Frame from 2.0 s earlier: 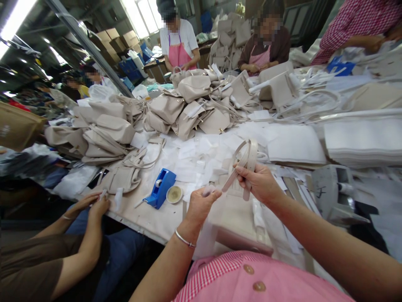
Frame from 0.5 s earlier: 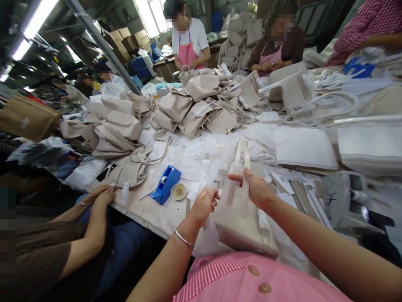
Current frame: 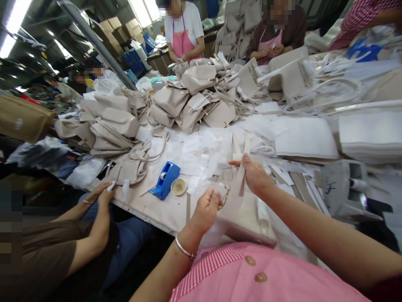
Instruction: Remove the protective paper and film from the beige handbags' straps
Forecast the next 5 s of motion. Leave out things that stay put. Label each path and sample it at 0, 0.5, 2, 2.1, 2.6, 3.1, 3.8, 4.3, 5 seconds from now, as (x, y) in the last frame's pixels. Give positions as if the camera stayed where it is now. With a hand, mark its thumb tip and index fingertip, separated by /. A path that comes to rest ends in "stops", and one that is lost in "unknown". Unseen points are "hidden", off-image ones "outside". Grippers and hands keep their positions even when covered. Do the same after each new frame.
translucent plastic strap sleeve: (215, 214) (216, 222) (222, 221) (222, 221) (224, 222) (225, 223) (222, 216) (219, 220) (216, 224)
left hand: (219, 194)/(221, 204) (226, 199)/(226, 200) (234, 201)/(232, 203) (234, 200)/(232, 204) (235, 197)/(236, 202) (237, 202)/(236, 207) (230, 192)/(232, 200) (223, 204)/(224, 210) (222, 199)/(226, 204)
right hand: (245, 154)/(229, 164) (248, 153)/(232, 161) (252, 150)/(233, 158) (251, 150)/(233, 159) (251, 152)/(233, 160) (254, 148)/(236, 156) (238, 173)/(222, 175) (239, 160)/(226, 163) (232, 168)/(218, 168)

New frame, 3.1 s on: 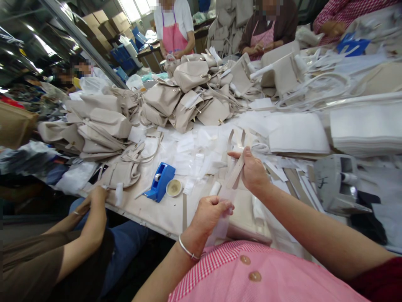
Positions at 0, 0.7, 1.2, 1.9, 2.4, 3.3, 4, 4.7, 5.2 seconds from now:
beige handbag with long straps: (241, 211) (239, 211) (238, 212) (238, 216) (238, 216) (232, 218) (232, 220) (234, 212) (232, 228)
translucent plastic strap sleeve: (220, 225) (217, 218) (214, 222) (210, 227) (211, 227) (211, 232) (208, 218) (210, 212) (203, 217)
left hand: (231, 203)/(231, 208) (225, 193)/(226, 201) (218, 205)/(219, 211) (217, 201)/(221, 205) (217, 202)/(222, 199) (213, 213)/(218, 217) (210, 197)/(213, 195) (211, 193)/(213, 193) (202, 190)/(200, 178)
right hand: (248, 146)/(230, 155) (232, 173)/(216, 176) (233, 160)/(220, 163) (226, 168)/(212, 169) (223, 172)/(210, 176) (227, 181)/(214, 179) (219, 186)/(205, 182) (232, 161)/(227, 149) (204, 194)/(205, 191)

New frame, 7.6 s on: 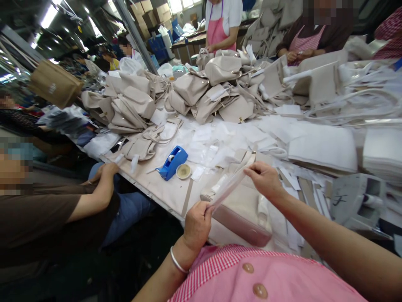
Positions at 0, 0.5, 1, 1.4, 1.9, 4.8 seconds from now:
beige handbag with long straps: (240, 208) (240, 210) (238, 212) (239, 216) (236, 220) (246, 214)
translucent plastic strap sleeve: (226, 189) (228, 197) (216, 188) (223, 200) (221, 188) (231, 189)
left hand: (212, 207)/(214, 211) (214, 213)/(215, 216) (211, 204)/(210, 210) (220, 204)/(223, 209) (221, 187)/(221, 192) (220, 201)/(221, 202)
right hand: (243, 172)/(246, 178) (239, 179)/(238, 180) (240, 175)/(240, 184) (225, 170)/(221, 171) (214, 177)/(215, 177) (228, 176)/(228, 169)

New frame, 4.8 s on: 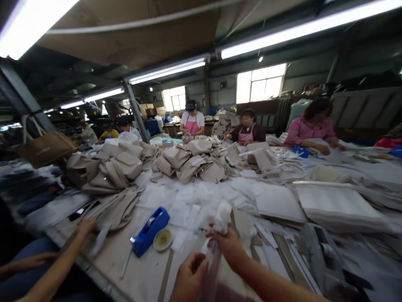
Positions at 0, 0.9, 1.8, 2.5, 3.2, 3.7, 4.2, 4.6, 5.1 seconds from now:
beige handbag with long straps: (232, 273) (222, 282) (221, 281) (228, 273) (227, 278) (238, 272) (249, 267) (235, 270) (235, 273)
translucent plastic strap sleeve: (215, 243) (215, 246) (214, 240) (212, 242) (215, 229) (228, 231) (241, 233) (235, 230) (237, 232)
left hand: (207, 260)/(209, 265) (200, 283)/(201, 283) (205, 257)/(205, 267) (191, 274)/(188, 294) (212, 238)/(212, 251) unknown
right hand: (212, 228)/(212, 223) (216, 218)/(217, 211) (212, 213)/(214, 207) (229, 203)/(225, 207) (208, 235)/(208, 237) unknown

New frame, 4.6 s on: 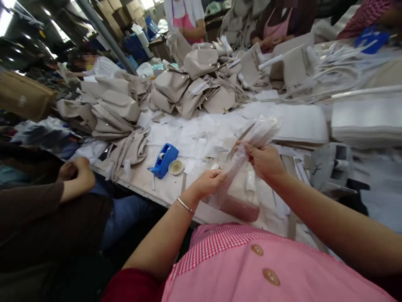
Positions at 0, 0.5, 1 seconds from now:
left hand: (229, 175)/(227, 185) (232, 170)/(234, 180) (236, 174)/(237, 180)

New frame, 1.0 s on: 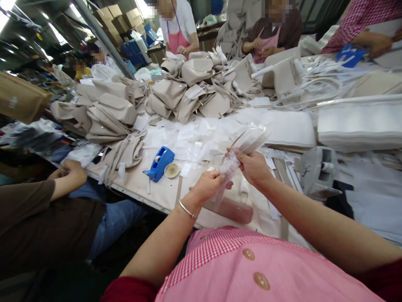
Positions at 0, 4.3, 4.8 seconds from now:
beige handbag with long straps: (229, 195) (223, 186) (222, 187)
translucent plastic strap sleeve: (234, 159) (209, 31) (217, 47)
right hand: (236, 148)/(232, 149) (221, 143)/(220, 145) (234, 145)/(234, 141)

